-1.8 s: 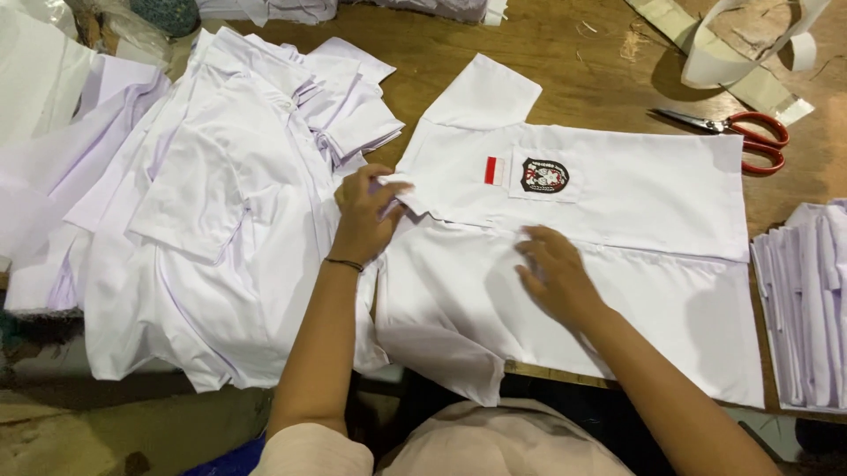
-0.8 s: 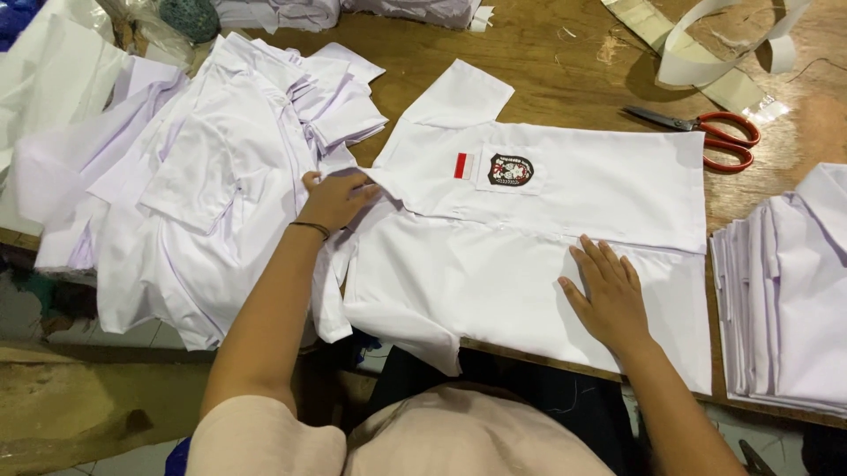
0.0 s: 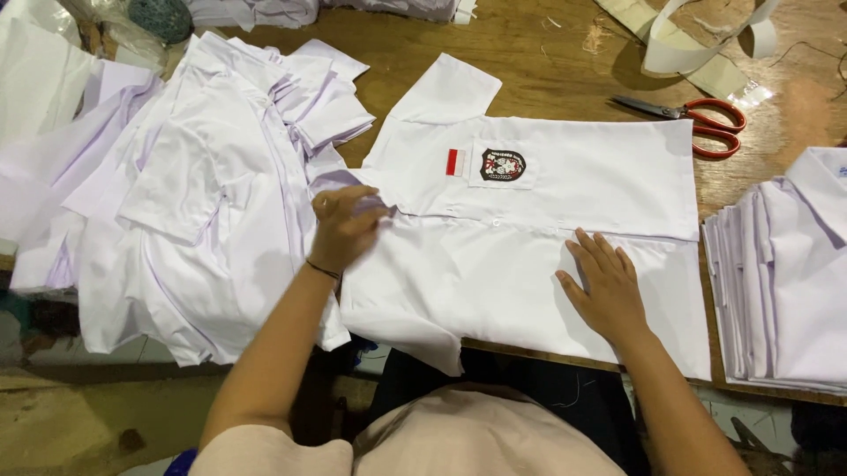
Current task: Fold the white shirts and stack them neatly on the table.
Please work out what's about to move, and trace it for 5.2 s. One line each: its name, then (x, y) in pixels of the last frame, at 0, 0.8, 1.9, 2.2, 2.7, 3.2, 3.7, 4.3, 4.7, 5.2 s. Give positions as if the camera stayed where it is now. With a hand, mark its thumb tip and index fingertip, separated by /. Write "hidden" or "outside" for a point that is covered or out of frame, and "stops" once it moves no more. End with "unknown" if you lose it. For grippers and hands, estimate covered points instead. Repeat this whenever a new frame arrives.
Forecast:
left hand: (388, 213)/(383, 218) (437, 223)/(438, 219) (444, 216)/(443, 213) (445, 214)/(436, 206) (444, 216)/(439, 207) stops
right hand: (559, 274)/(567, 247) (453, 215)/(454, 208) (449, 212)/(453, 214) (451, 212)/(453, 216) (453, 223)/(455, 216) (450, 218)/(450, 213) stops

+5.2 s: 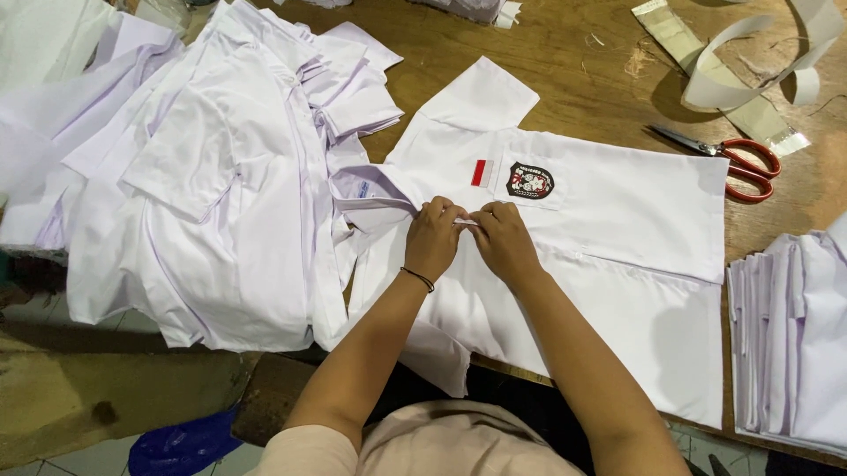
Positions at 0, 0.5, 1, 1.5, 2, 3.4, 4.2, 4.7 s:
right hand: (471, 224)/(473, 219) (472, 225)/(474, 221) (475, 226)/(476, 221) (477, 226)/(484, 229) (474, 227)/(480, 227) (470, 231)/(475, 231) (507, 246)/(501, 242) (527, 249)/(532, 243)

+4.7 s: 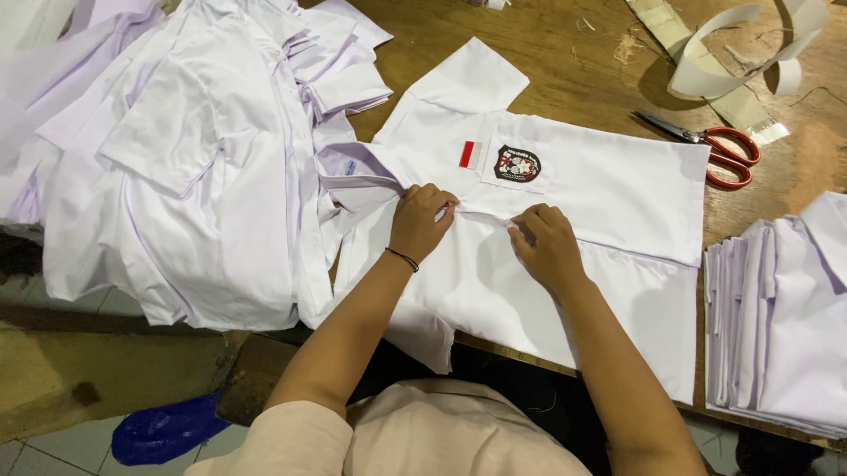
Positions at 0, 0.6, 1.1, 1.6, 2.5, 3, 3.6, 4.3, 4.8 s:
left hand: (448, 209)/(453, 206) (493, 215)/(502, 213) (500, 214)/(498, 213) (502, 217)/(504, 215) (502, 221)/(507, 214) (508, 209)/(503, 215) (512, 203)/(510, 210) (512, 205)/(510, 211) (506, 223)/(510, 212)

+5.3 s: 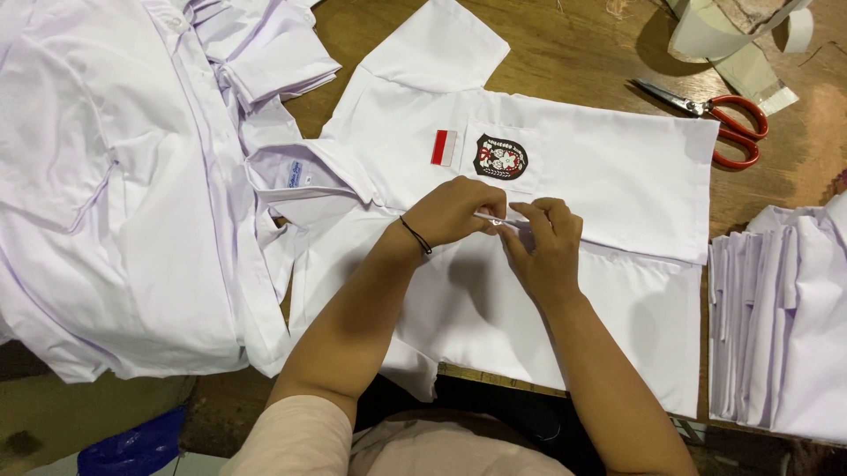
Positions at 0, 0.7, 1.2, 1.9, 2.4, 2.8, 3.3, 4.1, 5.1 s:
left hand: (497, 234)/(498, 223) (497, 232)/(496, 217) (495, 221)/(494, 217) (492, 216)/(495, 218) (486, 215)/(494, 216) (489, 222)/(491, 219) (488, 223)/(486, 223) (484, 223)/(489, 218) (490, 224)/(499, 201)

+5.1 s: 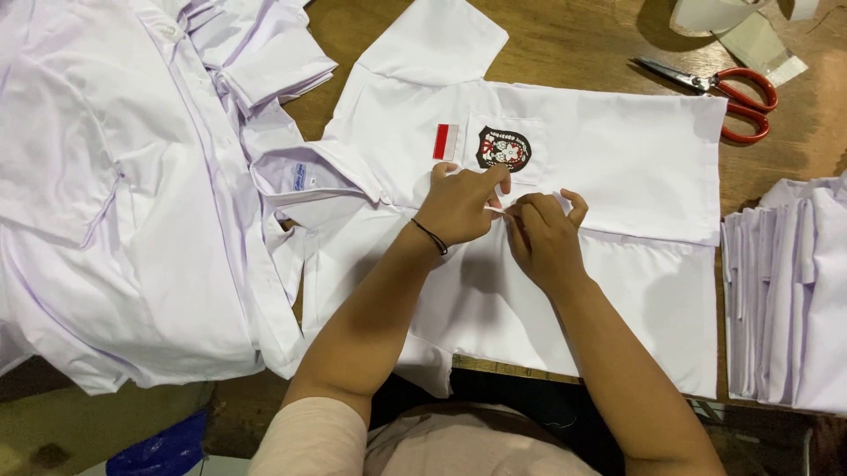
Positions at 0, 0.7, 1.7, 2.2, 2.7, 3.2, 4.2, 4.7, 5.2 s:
white short-sleeved shirt with crest and flag patch: (515, 217) (516, 223) (529, 225) (527, 232) (522, 227) stops
left hand: (496, 215)/(503, 192) (487, 231)/(499, 203) (434, 246)/(426, 213) (423, 239)/(416, 213) (423, 235)/(414, 212) (471, 233)/(479, 212) (574, 226)/(567, 219) (580, 221)/(567, 218) (567, 234)/(569, 225)
right hand: (508, 214)/(512, 218) (512, 217)/(512, 213) (585, 234)/(585, 230) (628, 228)/(631, 228) (645, 220)/(642, 230) (603, 244)/(604, 238) (565, 234)/(568, 229) (569, 232)/(576, 227) (571, 235)/(580, 231)

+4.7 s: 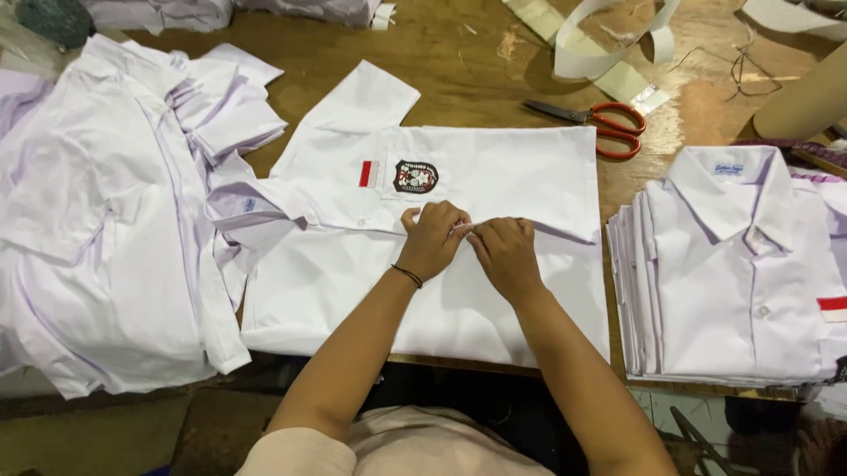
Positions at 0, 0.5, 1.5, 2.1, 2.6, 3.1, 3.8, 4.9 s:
left hand: (472, 225)/(465, 225) (466, 238)/(468, 231) (471, 243)/(467, 230) (467, 242)/(466, 232) (465, 242)/(467, 232) (466, 240)/(467, 231) stops

